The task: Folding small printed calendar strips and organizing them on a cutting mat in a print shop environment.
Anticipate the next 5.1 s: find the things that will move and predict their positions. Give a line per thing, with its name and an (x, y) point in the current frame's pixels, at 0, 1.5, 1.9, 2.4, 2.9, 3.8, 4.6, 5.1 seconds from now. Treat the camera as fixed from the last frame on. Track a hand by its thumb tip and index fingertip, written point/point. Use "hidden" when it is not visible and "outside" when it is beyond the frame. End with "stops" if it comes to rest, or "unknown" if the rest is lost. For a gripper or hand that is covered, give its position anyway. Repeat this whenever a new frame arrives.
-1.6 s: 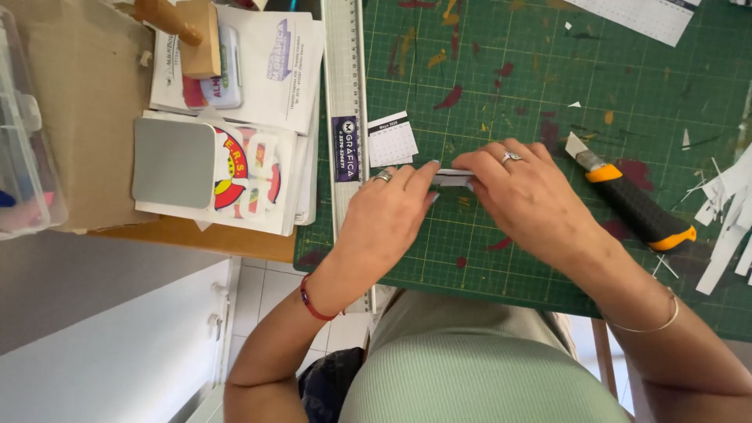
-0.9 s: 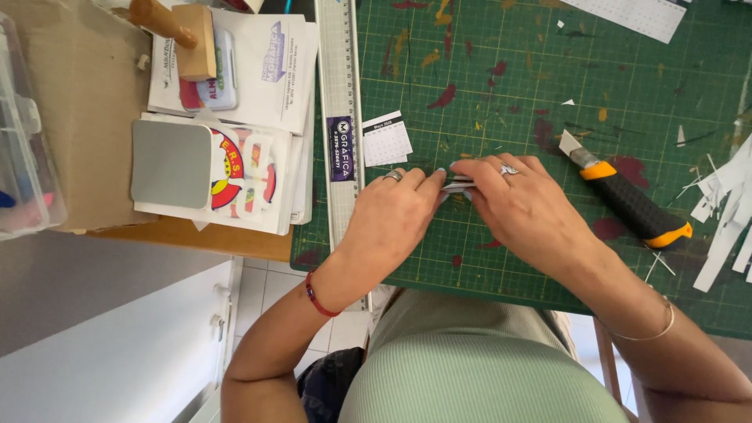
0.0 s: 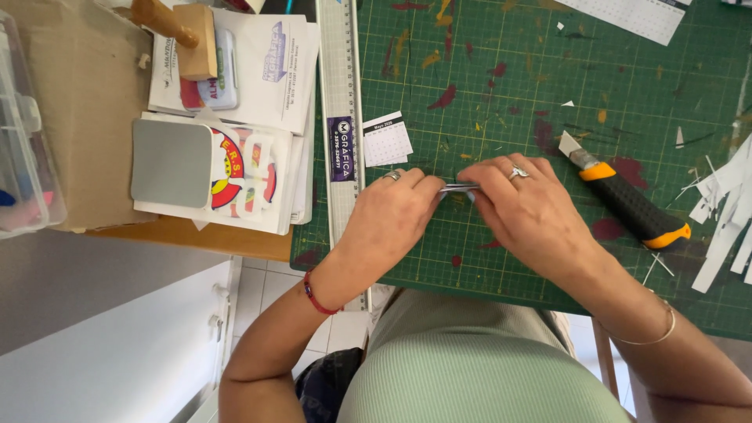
small stack of calendar cards: (458, 188) (403, 107) (417, 120) (419, 128) hidden hidden hidden hidden
small stack of May calendar cards: (385, 140) (385, 148) (394, 158) (402, 161) (536, 124) (665, 89) (657, 88) (692, 65)
left hand: (434, 196)/(436, 188) (361, 177)/(373, 178) (380, 168)/(371, 115) (386, 165)/(386, 142) (512, 124)/(517, 115) (646, 95)/(666, 74) (644, 87)/(648, 82) (678, 79)/(686, 62)
right hand: (475, 192)/(468, 174) (418, 84)/(406, 90) (435, 101)/(424, 107) (438, 119)/(429, 113) (577, 133)/(559, 111) (702, 101)/(688, 101) (686, 98)/(676, 94) (747, 62)/(745, 52)

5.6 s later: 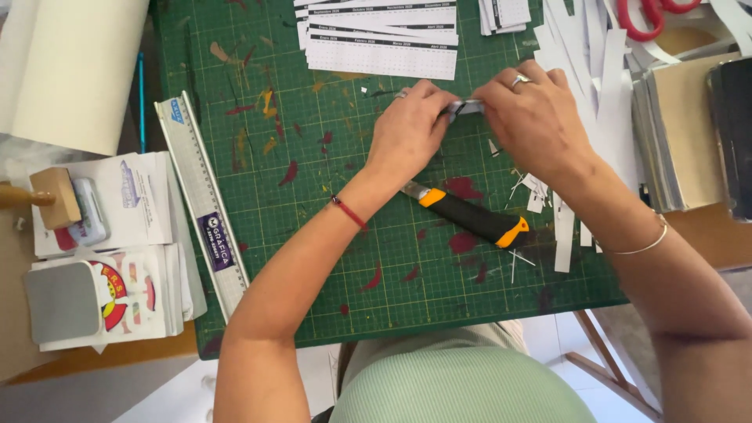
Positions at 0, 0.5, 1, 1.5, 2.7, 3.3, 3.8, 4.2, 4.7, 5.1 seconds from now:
small stack of May calendar cards: (465, 107) (450, 94) (437, 97) (436, 100) (443, 102) (447, 101) (452, 106) (454, 108) (452, 109) (455, 114)
left hand: (446, 114)/(457, 106) (442, 100)/(451, 85) (420, 105)/(431, 88) (413, 105)/(423, 86) (426, 109)/(435, 96) (428, 108)/(431, 91) (439, 111)/(445, 92) (441, 114)/(445, 93) (438, 113)/(440, 94) (441, 117)/(449, 97)
right hand: (485, 100)/(481, 98) (483, 92)/(465, 92) (481, 94)/(479, 98) (476, 101)/(495, 50) (468, 105)/(475, 110) (493, 98)/(486, 71) (478, 110)/(472, 97) (476, 109)/(475, 104) (477, 107)/(474, 106) (476, 113)/(476, 109)

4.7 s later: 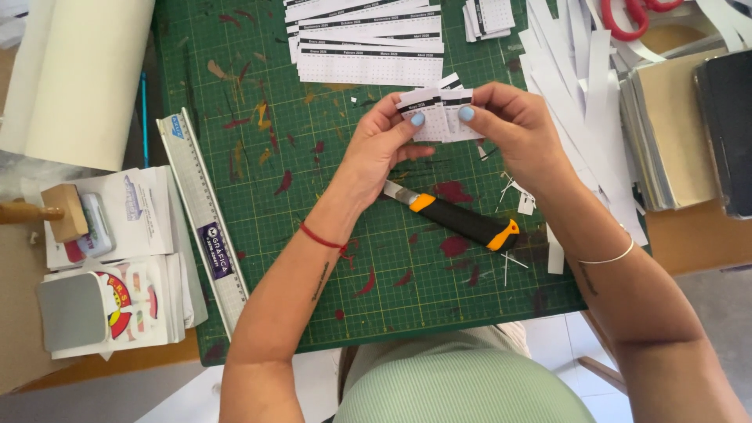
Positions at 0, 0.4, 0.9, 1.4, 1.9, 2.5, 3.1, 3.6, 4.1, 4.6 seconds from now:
left hand: (423, 118)/(425, 99) (426, 122)/(434, 102) (430, 130)/(442, 107) (424, 120)/(430, 101) (416, 118)/(422, 97) (424, 122)/(433, 85) (430, 122)/(428, 95) (420, 123)/(421, 109) (420, 108)/(421, 98) (430, 118)/(427, 82)
right hand: (459, 111)/(457, 110) (459, 117)/(460, 113) (462, 121)/(463, 117) (465, 114)/(465, 113) (461, 114)/(462, 107) (463, 112)/(463, 105) (464, 107)/(464, 103) (474, 101)/(467, 95) (473, 104)/(463, 96) (481, 116)/(470, 69)

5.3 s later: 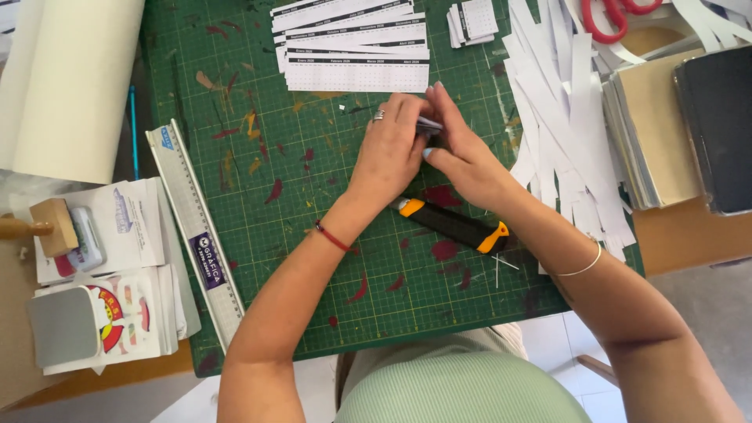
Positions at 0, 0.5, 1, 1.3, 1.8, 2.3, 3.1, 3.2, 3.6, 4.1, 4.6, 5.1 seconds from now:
small stack of May calendar cards: (428, 125) (420, 127) (438, 135) (436, 139) stops
small stack of July and August calendar cards: (476, 20) (474, 19) (477, 15) (476, 16) outside (458, 32) (445, 65) (442, 68) (436, 70) (437, 79) (436, 81) (433, 73)
left hand: (426, 136)/(430, 110) (413, 138)/(416, 104) (429, 142)/(435, 121) (426, 143)/(426, 120) (428, 141)/(422, 108) (438, 52)/(445, 45) (434, 75)/(437, 68) (427, 77)/(430, 71) (418, 78)/(423, 71) (424, 83)/(432, 64) (426, 87)/(436, 58) (419, 76)/(423, 55)
right hand: (433, 155)/(439, 88) (493, 12)/outside (485, 28)/outside (485, 31)/(479, 1) (503, 6)/outside (455, 56)/(452, 32) (474, 59)/(461, 65) (474, 60)/(461, 66) (469, 66)/(456, 67) (460, 80)/(449, 81) (462, 75)/(457, 78) (460, 74)/(455, 77)

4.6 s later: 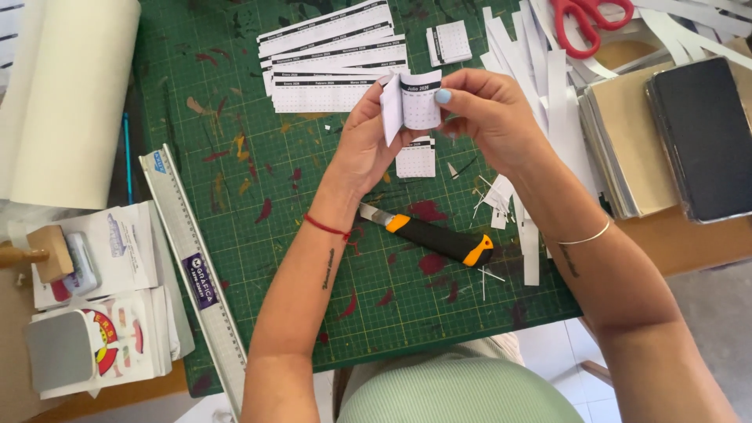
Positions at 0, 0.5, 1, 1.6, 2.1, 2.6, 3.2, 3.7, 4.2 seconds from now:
small stack of July and August calendar cards: (412, 102) (411, 94) (407, 95) (404, 105) (392, 107) (395, 115) (392, 118) (391, 121) (379, 110)
left hand: (405, 107)/(413, 79) (399, 96)/(402, 75) (390, 99)/(396, 81) (388, 111)/(391, 107) (364, 119)/(365, 113) (377, 123)/(377, 116) (373, 125)/(372, 115) (385, 129)/(381, 118) (356, 119)/(358, 108)
right hand: (438, 95)/(434, 97) (437, 94)/(433, 97) (432, 96)/(423, 94) (426, 99)/(429, 109) (425, 101)/(428, 108) (421, 109)/(423, 107) (414, 114)/(423, 118) (411, 122)/(418, 125) (428, 107)/(429, 94)

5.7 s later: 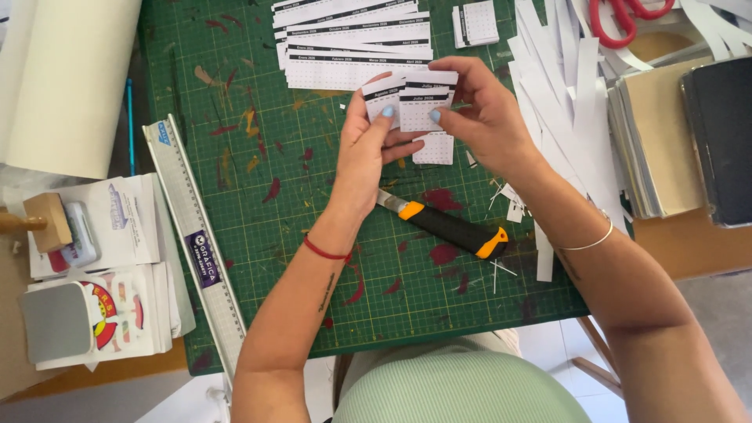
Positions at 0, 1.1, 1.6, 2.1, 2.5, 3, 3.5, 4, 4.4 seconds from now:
small stack of July and August calendar cards: (411, 101) (410, 102) (410, 100) (410, 101) (410, 101) (412, 101) (412, 102) (379, 101) (382, 106)
left hand: (389, 110)/(392, 79) (403, 120)/(390, 83) (403, 119)/(390, 82) (402, 120)/(390, 85) (403, 120)/(391, 87) (401, 119)/(389, 86) (398, 112)/(391, 87) (377, 108)/(376, 86) (380, 111)/(383, 91)
right hand: (436, 112)/(433, 71) (450, 92)/(441, 88) (452, 93)/(445, 86) (450, 96)/(450, 85) (462, 80)/(449, 90) (460, 86)/(455, 79) (432, 108)/(433, 90) (470, 97)/(468, 74) (468, 92)/(463, 84)

